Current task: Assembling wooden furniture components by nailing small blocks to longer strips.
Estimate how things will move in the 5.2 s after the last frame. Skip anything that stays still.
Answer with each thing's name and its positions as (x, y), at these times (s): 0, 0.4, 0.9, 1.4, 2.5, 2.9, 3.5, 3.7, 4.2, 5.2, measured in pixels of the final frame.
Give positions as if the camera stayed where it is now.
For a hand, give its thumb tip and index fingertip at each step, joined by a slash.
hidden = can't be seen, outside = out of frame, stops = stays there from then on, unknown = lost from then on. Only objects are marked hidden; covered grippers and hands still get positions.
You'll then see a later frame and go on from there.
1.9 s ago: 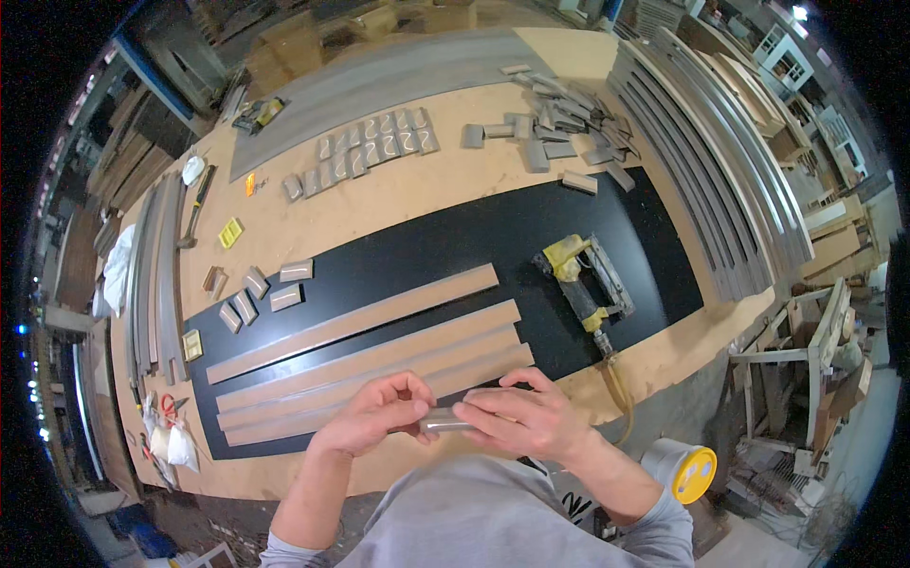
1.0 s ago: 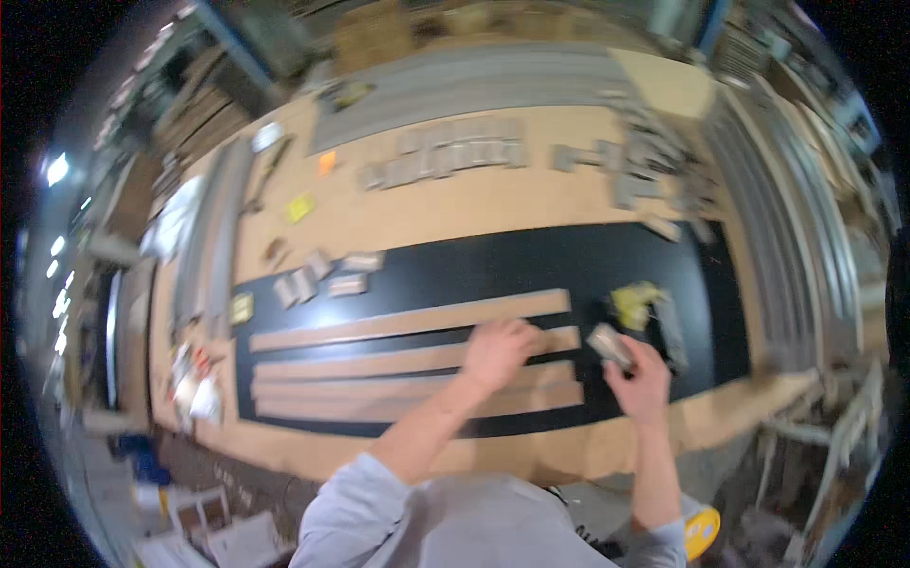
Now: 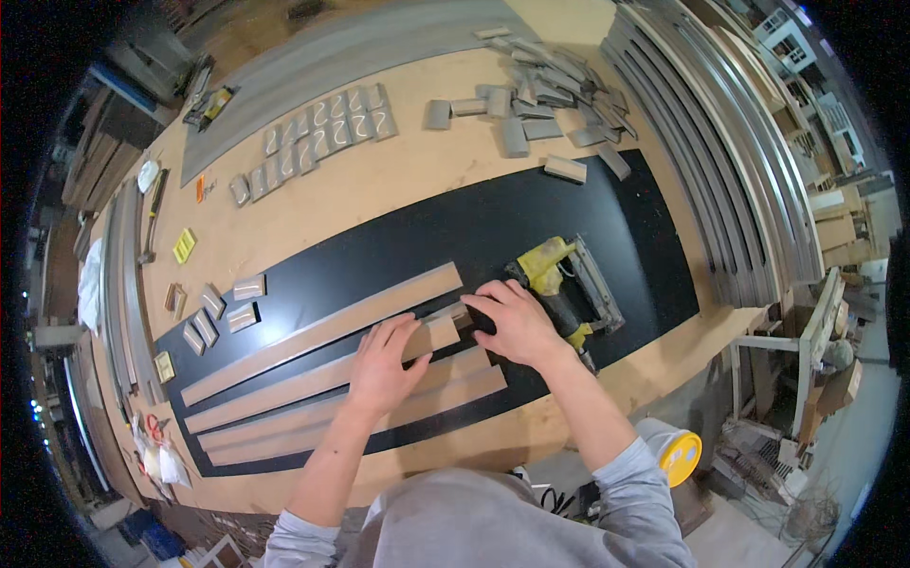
yellow pneumatic nail gun: (569, 288) (569, 288) (569, 288) (569, 288) (567, 282) (550, 282) (510, 330) (511, 325) (514, 338) (472, 337)
left hand: (426, 359)/(417, 326) (433, 350)/(425, 316) (427, 351)/(423, 317) (426, 349)/(422, 317) (436, 348)/(429, 314) (440, 345)/(432, 313) (451, 340)/(446, 311) (452, 340)/(444, 312) (452, 339)/(446, 315) (442, 345)/(433, 319)
right hand: (483, 335)/(469, 298) (474, 336)/(468, 307) (472, 334)/(464, 307) (468, 334)/(463, 311) (544, 314)/(563, 276) (546, 304)/(558, 240) (484, 339)/(474, 293) (486, 339)/(481, 294) (490, 352)/(487, 306) (440, 353)/(442, 306)

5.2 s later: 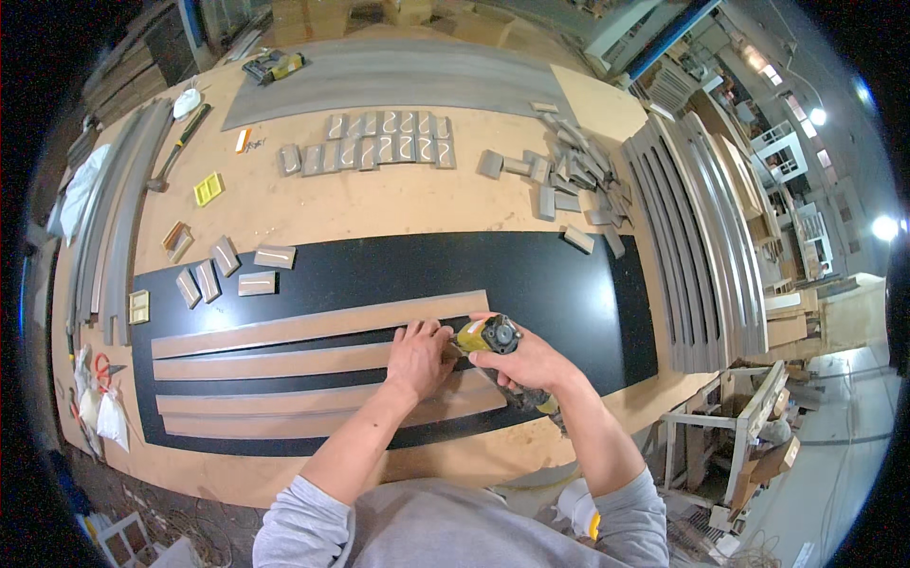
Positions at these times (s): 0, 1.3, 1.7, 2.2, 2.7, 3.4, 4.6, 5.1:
yellow pneumatic nail gun: (500, 352) (574, 329) (582, 343) stops
small gray wooden block: (257, 284) (257, 284) (260, 282) (441, 387) (464, 438) (460, 444) (529, 365) (485, 357)
long tan wooden strip: (316, 361) (325, 343) stops
long tan wooden strip: (324, 396) (324, 396) (324, 396) (324, 396) (324, 396) (324, 396) (328, 384) (318, 377)
left hand: (451, 361)/(448, 336) (281, 312)/(274, 289) (251, 305)/(247, 279) (434, 417)/(422, 391) (430, 414)/(434, 415) (424, 444)/(430, 410) (448, 378)/(447, 351) (433, 381)/(431, 347)
right hand: (472, 361)/(472, 323) (564, 340)/(584, 312) (511, 359)/(527, 330) (445, 394)/(436, 370) (477, 417)/(434, 414) (471, 419)/(431, 419) (531, 388)/(545, 364) (496, 374)/(497, 348)

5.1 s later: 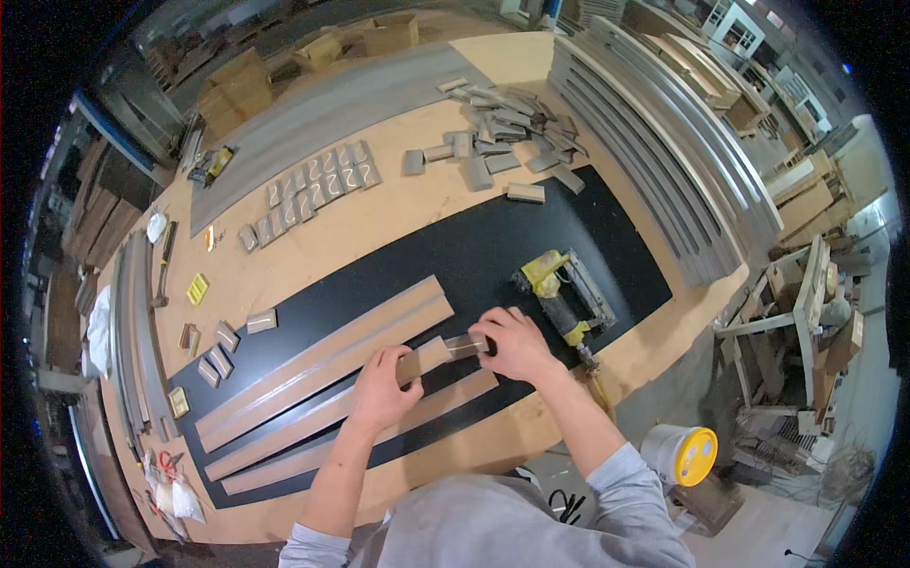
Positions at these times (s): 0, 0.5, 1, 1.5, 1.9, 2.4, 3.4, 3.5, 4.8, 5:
yellow pneumatic nail gun: (563, 294) (563, 294) (563, 294) (563, 294) (563, 294) (557, 286) (501, 345) (500, 345) (468, 355) (468, 354)
left hand: (420, 383)/(409, 353) (444, 377)/(436, 346) (434, 379)/(429, 348) (432, 377)/(427, 346) (432, 374)/(427, 346) (441, 372)/(432, 343) (450, 365)/(445, 344) (453, 366)/(445, 345) (441, 372)/(432, 353) (441, 372)/(431, 353)
right hand: (486, 358)/(477, 332) (480, 359)/(465, 334) (474, 359)/(463, 336) (470, 362)/(460, 338) (471, 378)/(467, 352) (536, 304)/(548, 272) (482, 352)/(475, 316) (480, 353)/(474, 316) (440, 373)/(438, 334) (441, 372)/(439, 334)

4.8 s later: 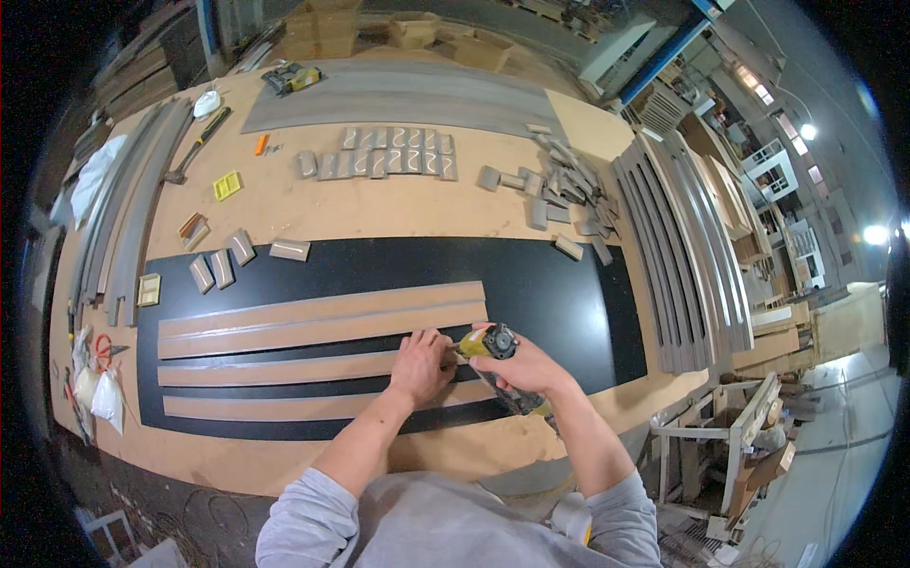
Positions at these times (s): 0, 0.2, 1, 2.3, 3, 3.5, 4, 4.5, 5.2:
yellow pneumatic nail gun: (499, 358) (498, 357) (501, 368) (563, 342) stops
small gray wooden block: (290, 250) (290, 250) (290, 250) (290, 250) (285, 247) (408, 367) (432, 421) (444, 439) (525, 431)
left hand: (450, 367)/(448, 347) (450, 368)/(448, 347) (451, 368)/(449, 349) (283, 421)/(276, 421) (275, 268)/(285, 238) (385, 382)/(390, 349) (416, 426)/(412, 399) (429, 418)/(427, 422) (420, 531)/(447, 508)
right hand: (472, 365)/(473, 331) (472, 364)/(473, 332) (475, 373)/(483, 335) (587, 458)/(595, 461) (454, 456)/(455, 445) (434, 400)/(440, 361) (445, 432)/(446, 409) (458, 458)/(465, 432) (518, 456)/(539, 437)

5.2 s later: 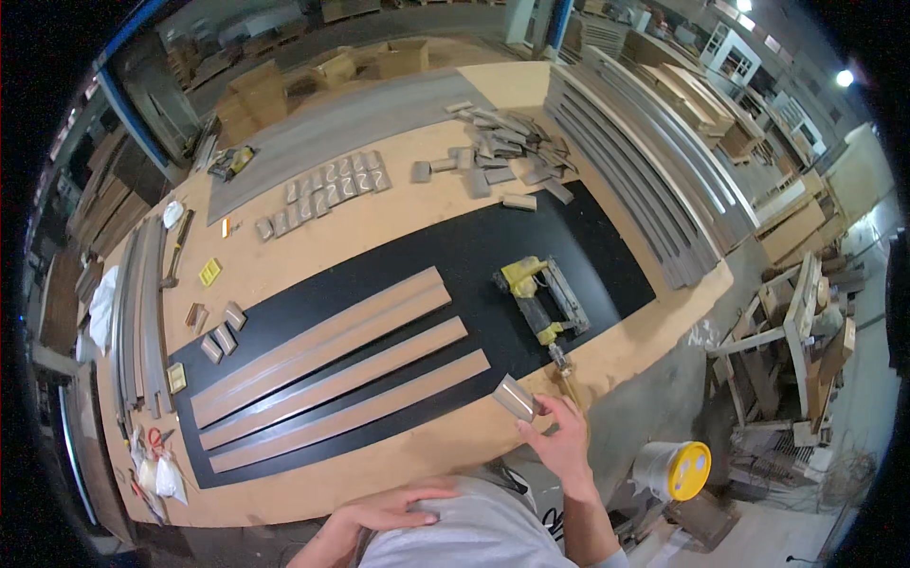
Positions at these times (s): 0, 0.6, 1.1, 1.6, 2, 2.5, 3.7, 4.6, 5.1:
yellow pneumatic nail gun: (543, 300) (543, 300) (543, 300) (543, 300) (543, 300) (543, 300) (543, 300) (513, 378) (503, 377)
small gray wooden block: (516, 399) (513, 364) (460, 382) (462, 378) (462, 377) (461, 377) hidden hidden hidden
long tan wooden strip: (351, 419) (350, 422) (335, 441) (335, 438) (332, 437) (327, 435) (328, 434) (345, 436) (346, 436)
left hand: (435, 523)/(460, 496) (458, 392)/(450, 368) (431, 417)/(423, 390) (436, 411)/(428, 382) (434, 408)/(429, 380) (431, 411)/(427, 382) (429, 408)/(423, 379) (442, 408)/(437, 381) (446, 407)/(441, 380)
right hand: (520, 427)/(536, 401) (522, 388)/(534, 361) (479, 394)/(469, 365) (475, 395)/(466, 370) (472, 395)/(463, 369) (472, 395)/(463, 371) (509, 318)/(521, 297) (493, 391)/(483, 348) (485, 391)/(472, 351)

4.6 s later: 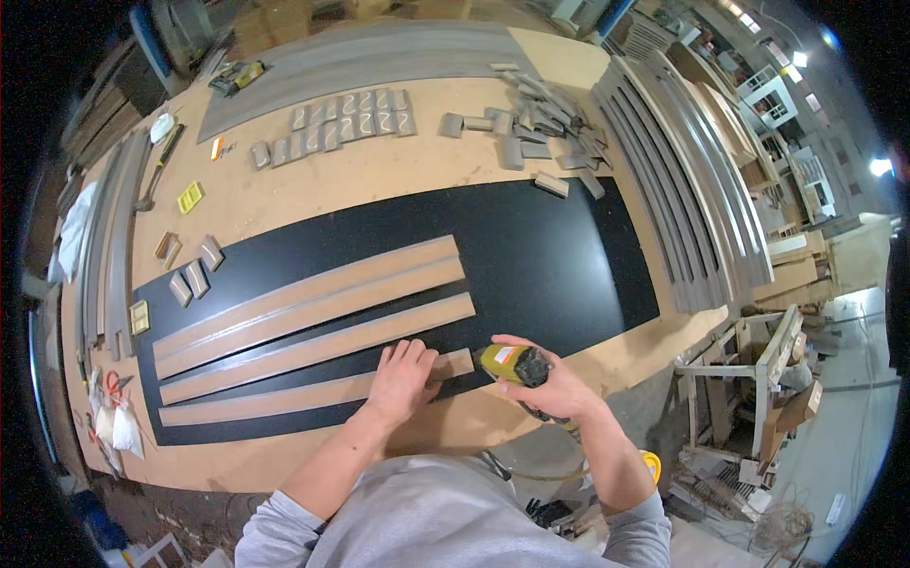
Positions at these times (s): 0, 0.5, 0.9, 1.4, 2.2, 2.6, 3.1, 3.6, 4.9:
yellow pneumatic nail gun: (523, 376) (513, 373) (518, 384) (521, 384) (481, 382) (485, 391) (541, 303) (570, 301) (570, 301)
long tan wooden strip: (303, 290) (303, 290) (303, 290) (303, 290) (303, 290) (303, 290) (303, 290) (303, 290) (396, 390)
long tan wooden strip: (309, 314) (309, 314) (309, 314) (309, 314) (309, 314) (309, 314) (309, 314) (309, 314) (381, 394)
long tan wooden strip: (317, 349) (317, 349) (317, 349) (317, 349) (317, 349) (317, 349) (317, 349) (289, 343) (367, 399)
long tan wooden strip: (317, 395) (315, 395) (316, 393) (312, 395) (303, 398) (303, 396) (310, 395) (297, 370) (348, 436)
left hand: (433, 388)/(434, 359) (438, 388)/(439, 358) (437, 387)/(438, 356) (436, 386)/(435, 358) (432, 387)/(429, 360) (431, 387)/(428, 360) (370, 403)/(361, 371) (387, 372)/(381, 353) (412, 511)/(422, 497)
right hand: (502, 388)/(498, 337) (492, 385)/(484, 338) (488, 399)/(487, 353) (488, 397)/(489, 345) (454, 398)/(450, 345) (457, 409)/(454, 355) (529, 322)/(549, 279) (412, 295)/(417, 248) (462, 509)/(464, 489)

